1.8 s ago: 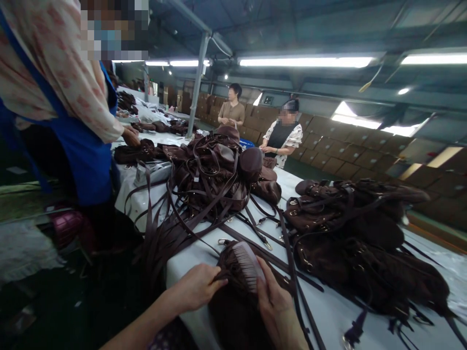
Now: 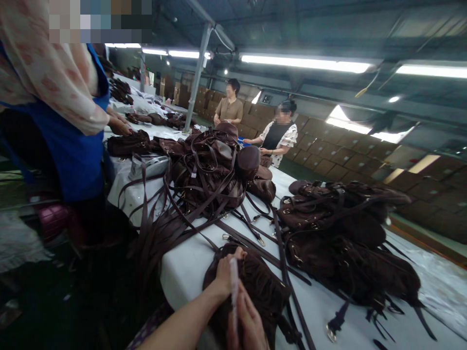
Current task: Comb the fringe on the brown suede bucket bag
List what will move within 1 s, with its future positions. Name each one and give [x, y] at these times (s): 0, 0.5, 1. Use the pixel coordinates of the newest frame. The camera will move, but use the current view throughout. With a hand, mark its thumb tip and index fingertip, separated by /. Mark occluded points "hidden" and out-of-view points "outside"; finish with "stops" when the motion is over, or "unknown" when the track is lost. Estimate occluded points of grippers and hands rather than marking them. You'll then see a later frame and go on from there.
brown suede fringed bucket bag: [247, 292] [240, 289] [238, 287]
left hand: [243, 252]/[244, 252] [218, 238]/[220, 249] [218, 274]/[206, 241]

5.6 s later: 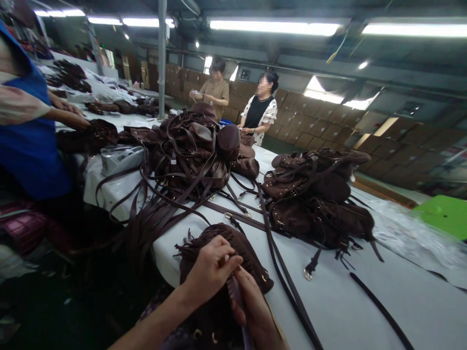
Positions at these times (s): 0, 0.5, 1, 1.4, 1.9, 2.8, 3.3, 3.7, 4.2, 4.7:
pale lilac wide-tooth comb: [236, 297] [248, 275] [252, 276] [255, 278] [239, 297] [255, 287] [264, 282] [259, 284] [258, 288] [259, 305]
brown suede fringed bucket bag: [219, 277] [219, 276] [232, 258] [231, 261] [231, 260] [232, 263] [230, 254] [231, 256] [232, 262] [234, 264]
left hand: [237, 256]/[232, 261] [233, 275]/[240, 268] [228, 222]/[225, 239] [218, 224]/[218, 239] [226, 230]/[224, 234] [234, 240]/[231, 257] [231, 224]/[227, 236] [204, 228]/[199, 231] [229, 251]/[241, 279] [255, 287]/[242, 290]
right hand: [229, 263]/[221, 267] [244, 263]/[231, 254] unknown

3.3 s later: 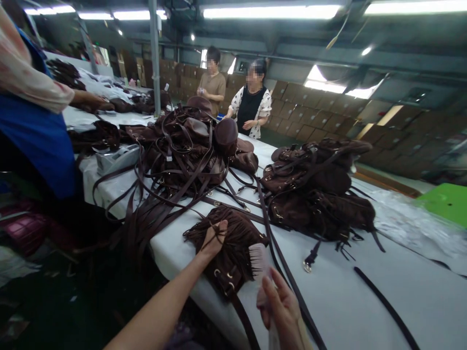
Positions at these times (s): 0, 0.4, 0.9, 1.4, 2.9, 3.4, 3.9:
pale lilac wide-tooth comb: [261, 274] [257, 277] [255, 280] [256, 297] [255, 252] [242, 263] [245, 280]
brown suede fringed bucket bag: [228, 248] [228, 250] [230, 255] [232, 257] [217, 262] [217, 252] [217, 254]
left hand: [228, 217]/[225, 230] [200, 222]/[195, 225] [227, 245]/[238, 272] [253, 279]/[239, 282] [238, 264]/[249, 225] [245, 241]/[242, 245] [248, 247]/[245, 250]
right hand: [262, 278]/[256, 269] [246, 283]/[254, 274] [238, 290]/[242, 286] [251, 307]/[252, 294] [260, 245]/[255, 284] [247, 265]/[239, 255] [249, 290]/[248, 274]

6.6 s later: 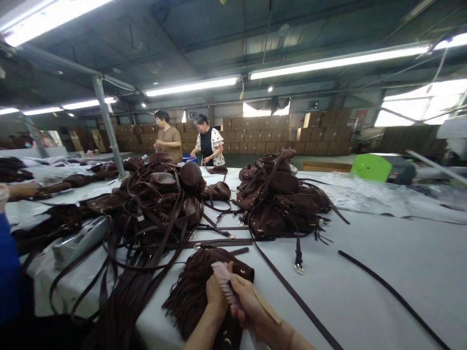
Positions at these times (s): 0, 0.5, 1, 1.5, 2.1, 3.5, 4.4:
pale lilac wide-tooth comb: [228, 288] [267, 298] [239, 263] [234, 310] [227, 305] [231, 331] [219, 325]
brown suede fringed bucket bag: [210, 295] [212, 284] [212, 284] [204, 290] [200, 295] [202, 300] [204, 301]
left hand: [231, 268]/[231, 275] [218, 253]/[222, 260] [213, 253]/[204, 266] [225, 252]/[220, 263] [219, 249]/[213, 260] [229, 283]/[229, 286] [209, 276]/[209, 287]
right hand: [229, 268]/[223, 278] [270, 291]/[260, 289] [239, 260]/[236, 245] [212, 264]/[211, 259] [207, 289]/[198, 277] [236, 333]/[229, 310] [226, 319]/[221, 296]

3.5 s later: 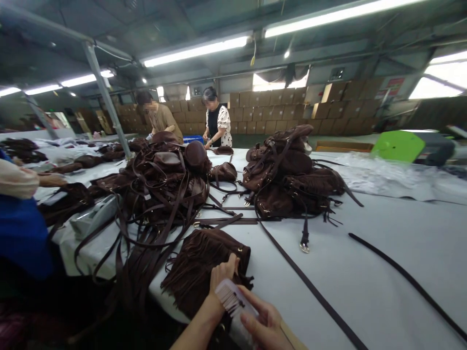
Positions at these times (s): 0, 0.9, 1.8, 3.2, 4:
pale lilac wide-tooth comb: [236, 304] [225, 299] [226, 303] [264, 295] hidden
left hand: [235, 261]/[234, 263] [215, 255]/[215, 264] [216, 259]/[215, 269] [235, 315]/[241, 308] [232, 267]/[237, 273]
right hand: [241, 307]/[235, 285] [232, 295]/[227, 272] [232, 306]/[229, 281] [265, 286]/[272, 272] unknown

